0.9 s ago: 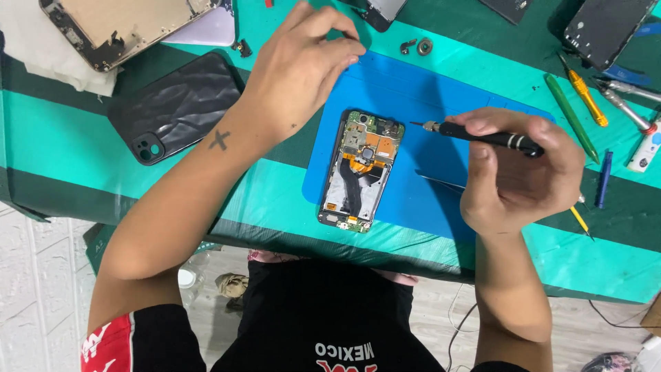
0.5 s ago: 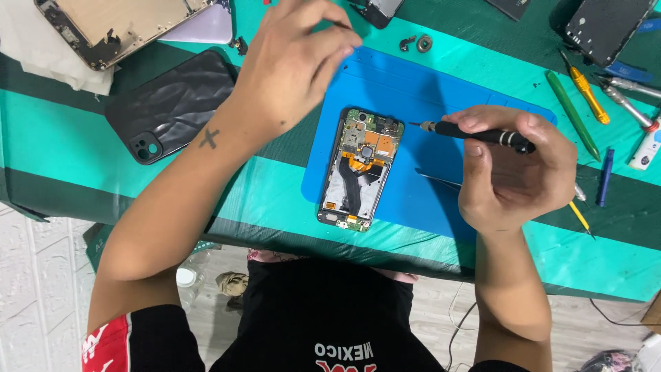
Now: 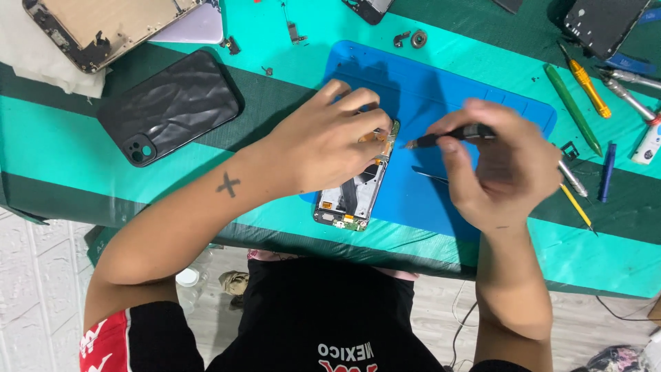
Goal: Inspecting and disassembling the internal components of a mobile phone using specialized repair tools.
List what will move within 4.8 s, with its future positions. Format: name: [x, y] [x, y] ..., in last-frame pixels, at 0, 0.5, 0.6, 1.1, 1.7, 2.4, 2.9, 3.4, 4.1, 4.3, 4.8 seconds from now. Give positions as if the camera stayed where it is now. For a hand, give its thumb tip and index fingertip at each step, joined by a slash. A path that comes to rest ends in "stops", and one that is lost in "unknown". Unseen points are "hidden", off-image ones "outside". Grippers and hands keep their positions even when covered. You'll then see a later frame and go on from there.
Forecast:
black precision screwdriver: [454, 135] [449, 127] [434, 148] [396, 167] [398, 161] [391, 169] [404, 155] [422, 136] [419, 157] [408, 168] [396, 173]
small silver metal bracket: hidden hidden hidden hidden hidden hidden [379, 152] [353, 57] stops
left hand: [379, 144]/[373, 149] [377, 140]/[379, 141] [376, 140]/[376, 143] [371, 146]/[370, 147] [367, 144]/[375, 139] [368, 158]/[378, 143] [375, 137]/[377, 140] [340, 54]/[341, 60] [368, 177]/[376, 144] [369, 177]/[371, 166] [365, 168]/[359, 187]
right hand: [449, 134]/[472, 109] [442, 132]/[425, 120] [421, 146]/[407, 137] [382, 161]/[387, 153] [391, 156]/[393, 154] [390, 165]/[390, 157] [391, 143]/[397, 140] [411, 121]/[413, 116] [409, 156]/[400, 143] [396, 167]/[393, 153] [397, 167]/[386, 154]

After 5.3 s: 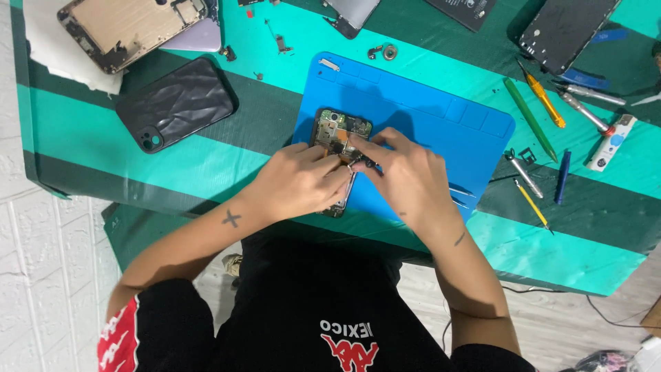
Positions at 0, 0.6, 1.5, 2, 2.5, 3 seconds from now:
black precision screwdriver: [370, 162] [360, 165] [351, 172] hidden hidden hidden
opened phone frame with circuit board: [337, 162] [335, 160] [342, 148] [338, 149] [329, 157] [401, 131]
left hand: [344, 176]/[335, 179] [323, 214]/[306, 165] [323, 204]/[311, 154] [316, 191]/[307, 163] [323, 192]/[315, 199] [298, 185]/[304, 177]
right hand: [361, 162]/[355, 140] [354, 172]/[356, 165] [339, 206]/[348, 194] [334, 203]/[343, 196] [348, 194]/[340, 195] [403, 166]/[399, 170]

